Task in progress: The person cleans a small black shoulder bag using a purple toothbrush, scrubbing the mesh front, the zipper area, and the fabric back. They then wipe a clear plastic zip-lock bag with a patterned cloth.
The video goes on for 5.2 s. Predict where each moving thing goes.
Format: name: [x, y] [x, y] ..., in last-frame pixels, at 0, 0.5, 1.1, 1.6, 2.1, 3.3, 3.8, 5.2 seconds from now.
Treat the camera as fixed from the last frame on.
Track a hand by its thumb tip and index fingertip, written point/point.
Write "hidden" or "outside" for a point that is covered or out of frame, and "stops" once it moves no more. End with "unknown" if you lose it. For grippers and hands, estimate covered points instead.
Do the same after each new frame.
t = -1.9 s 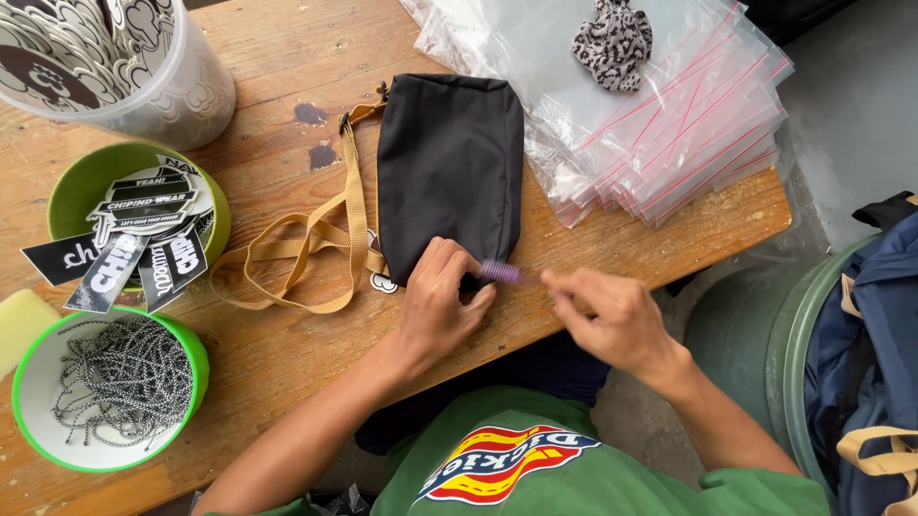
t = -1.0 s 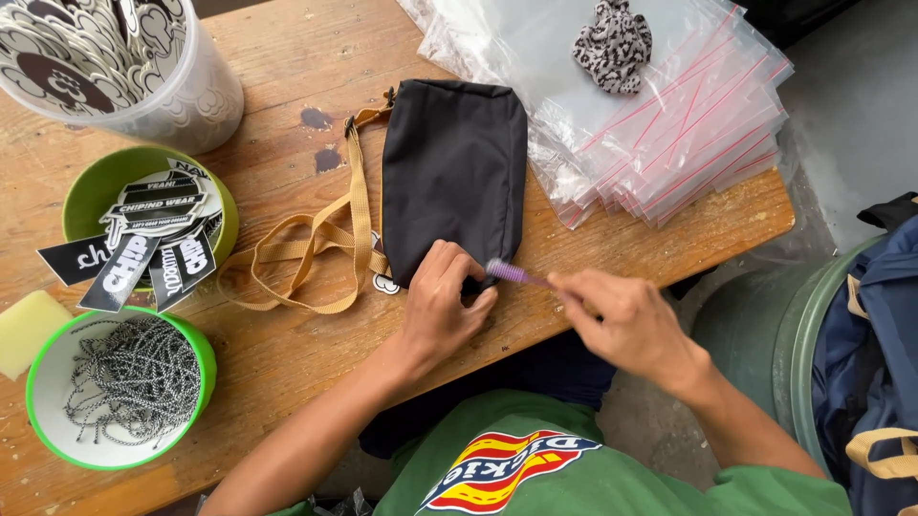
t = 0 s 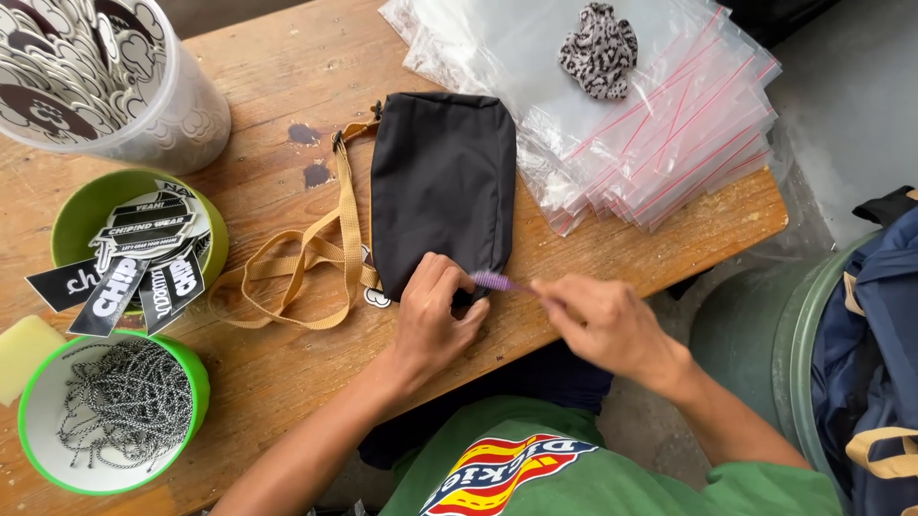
small black shoulder bag with tan strap: [443, 192] [442, 192] [444, 194] [444, 195] [443, 197] [443, 203] [441, 223] [444, 212]
purple toothbrush: [532, 291] [533, 294] [536, 292] [523, 310] [527, 322] [540, 289] [513, 187] [547, 265]
left hand: [476, 289]/[466, 294] [477, 290]/[465, 293] [476, 289]/[467, 296] [479, 288]/[467, 296] [483, 293]/[467, 296] [435, 269]/[435, 232] [441, 307]/[433, 250] [473, 256]/[479, 219]
right hand: [547, 302]/[543, 305] [543, 304]/[540, 304] [546, 299]/[540, 296] [537, 310]/[526, 314] [538, 323]/[532, 321] [555, 291]/[538, 285] [511, 215]/[529, 193] [567, 270]/[541, 261]

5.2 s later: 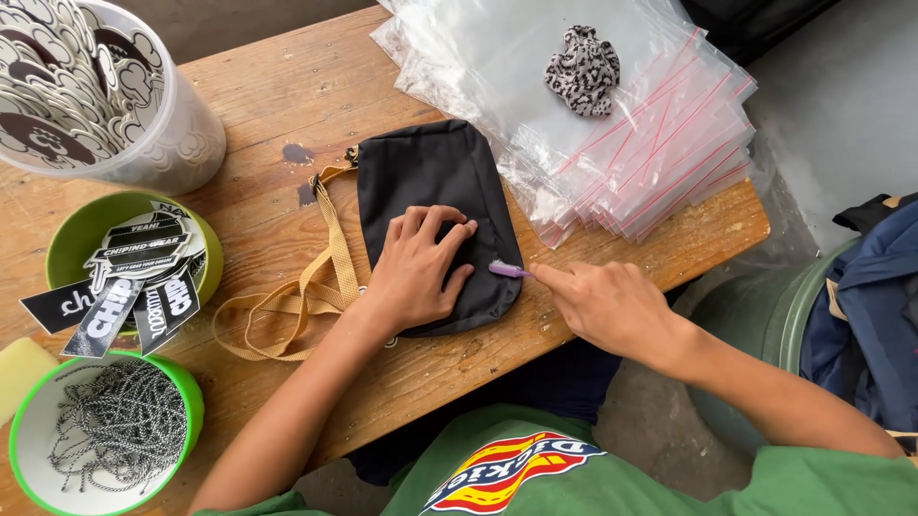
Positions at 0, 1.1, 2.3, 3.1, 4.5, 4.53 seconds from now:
purple toothbrush: [539, 277] [509, 180] [518, 217] [502, 202] [496, 248] [492, 258]
left hand: [466, 269]/[472, 232] [466, 274]/[472, 239] [470, 275]/[474, 240] [447, 252]/[453, 247] [389, 279]/[390, 245] [388, 279]/[390, 245]
right hand: [559, 281]/[533, 272] [523, 190]/[508, 183] [525, 232]/[510, 217] [516, 216]/[506, 209] [511, 262]/[506, 260] [503, 284]/[498, 281]

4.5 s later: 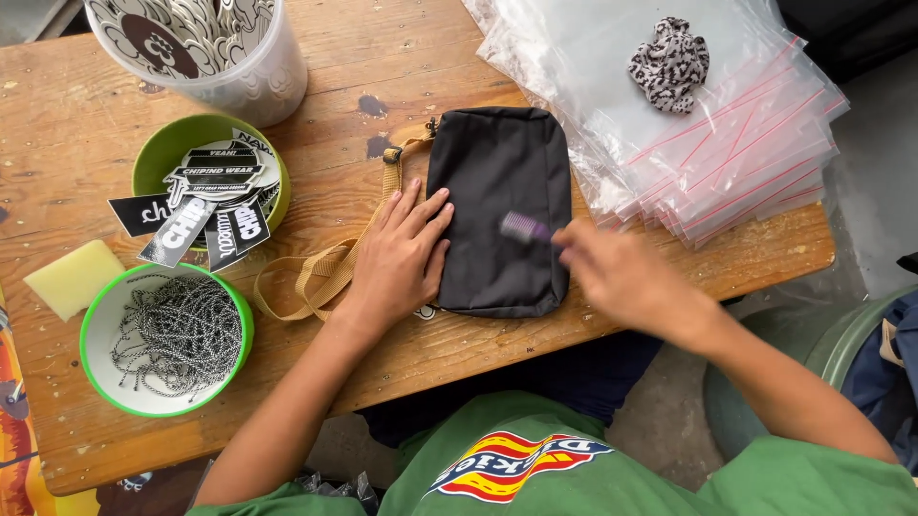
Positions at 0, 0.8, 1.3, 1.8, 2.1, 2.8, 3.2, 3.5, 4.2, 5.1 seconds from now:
small black shoulder bag with tan strap: [499, 212] [499, 214] [498, 214] [498, 211] [501, 210] [501, 216] [492, 209] [505, 187] [492, 131] [482, 185]
purple toothbrush: [555, 236] [516, 229] [520, 114] [498, 207] [529, 311] [543, 295] [544, 269] [587, 192] [565, 81] [523, 164]
left hand: [446, 243]/[454, 209] [447, 245]/[442, 207] [448, 244]/[442, 219] [440, 236]/[442, 214] [441, 238]/[443, 216] [442, 240]/[444, 217] [439, 240]/[442, 215] [408, 220]/[443, 201] [412, 166]/[358, 69] [473, 232]/[459, 175]
right hand: [563, 264]/[557, 261] [531, 239]/[517, 230] [540, 125]/[525, 119] [510, 217]/[494, 210] [550, 306]/[538, 308] [559, 301]/[549, 292] [564, 283]/[545, 256] [590, 204]/[591, 201] [567, 76]/[554, 101] [534, 176]/[525, 170]

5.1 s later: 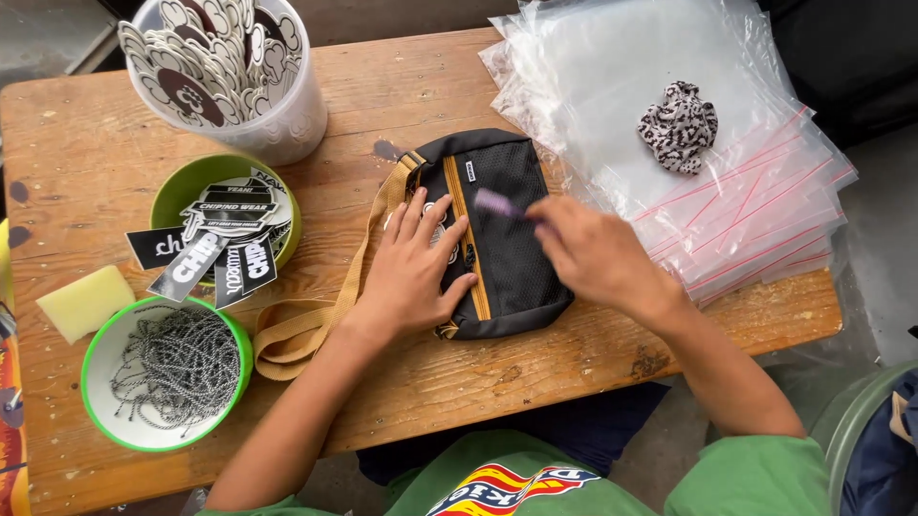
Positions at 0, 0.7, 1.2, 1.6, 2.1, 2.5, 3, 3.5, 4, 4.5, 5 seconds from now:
small black shoulder bag with tan strap: [488, 234] [487, 230] [488, 236] [489, 237] [492, 239] [490, 239] [470, 216] [452, 195] [451, 199] [443, 198] [431, 201]
purple toothbrush: [528, 216] [534, 226] [543, 220] [548, 174] [561, 190] [605, 333] [558, 265] [680, 181] [674, 337] stops
left hand: [476, 279]/[465, 222] [473, 277]/[466, 220] [474, 282]/[467, 223] [475, 284]/[466, 226] [476, 285]/[469, 226] [477, 286]/[470, 227] [446, 259]/[441, 217] [480, 277]/[439, 220] [489, 283]/[449, 225] [460, 296]/[447, 234] [432, 253]/[424, 216]
right hand: [538, 230]/[530, 222] [551, 233]/[543, 238] [560, 229]/[554, 230] [560, 182]/[557, 182] [578, 193]/[577, 198] [618, 340]/[624, 332] [564, 279]/[565, 248] [688, 202]/[678, 176] [683, 335]/[675, 330] [549, 297]/[527, 276] [588, 254]/[576, 262]

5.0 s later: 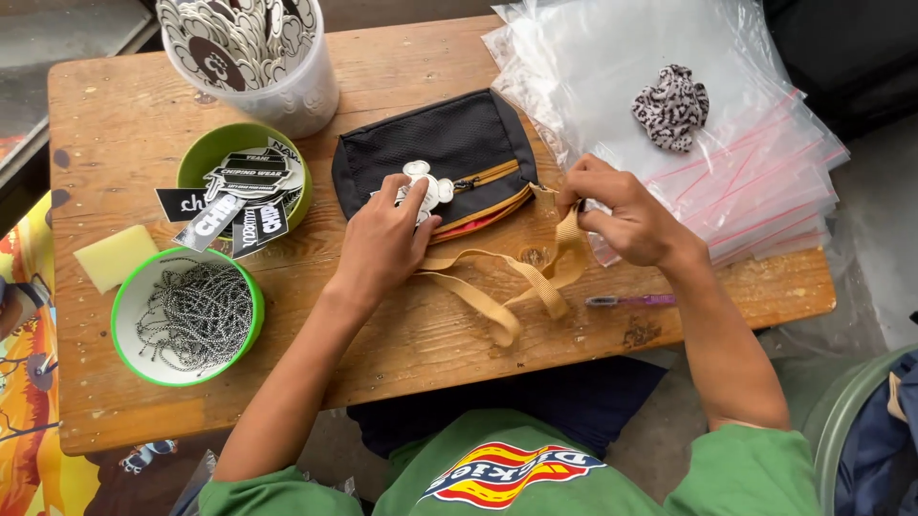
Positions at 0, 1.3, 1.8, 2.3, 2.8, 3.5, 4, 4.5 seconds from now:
left hand: [434, 219]/[427, 183] [513, 228]/[514, 252] [521, 238]/[510, 235] [511, 224]/[516, 239] [522, 245]/[523, 245] [524, 250]/[531, 251] [500, 222]/[513, 235] [505, 225]/[510, 254]
right hand: [578, 216]/[566, 223] [538, 197]/[572, 208] [547, 187]/[580, 200] [544, 189]/[564, 198] [559, 185]/[562, 169] [562, 159]/[566, 137] [517, 232]/[508, 210] [565, 192]/[561, 180]

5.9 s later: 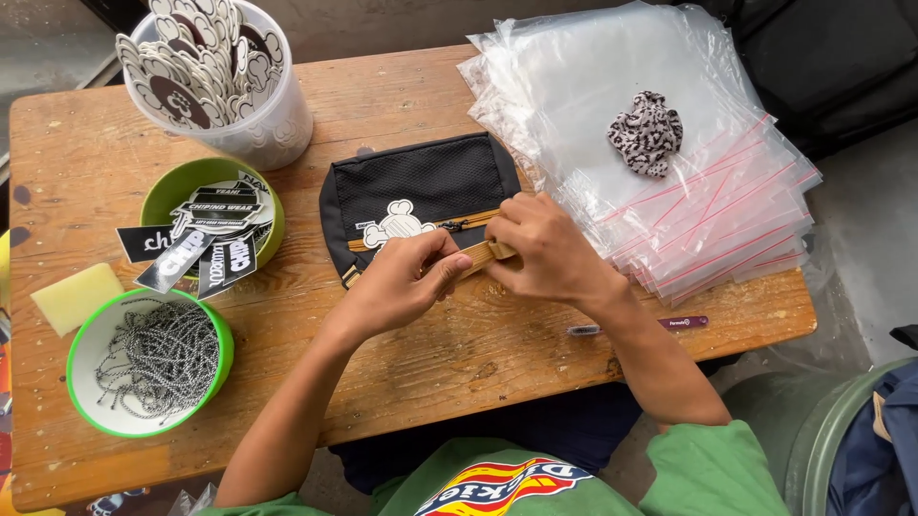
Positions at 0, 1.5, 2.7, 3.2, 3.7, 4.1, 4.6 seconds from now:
left hand: [469, 259]/[456, 278] [446, 284]/[444, 259] [443, 280]/[441, 264] [440, 271]/[438, 260] [433, 255]/[428, 243] [431, 242]/[424, 234] [431, 242]/[425, 235]
right hand: [482, 261]/[490, 243] [501, 246]/[507, 221] [478, 284]/[478, 253] [474, 277]/[473, 255] [475, 269]/[462, 241] [451, 270]/[457, 242] [475, 242]/[469, 239]

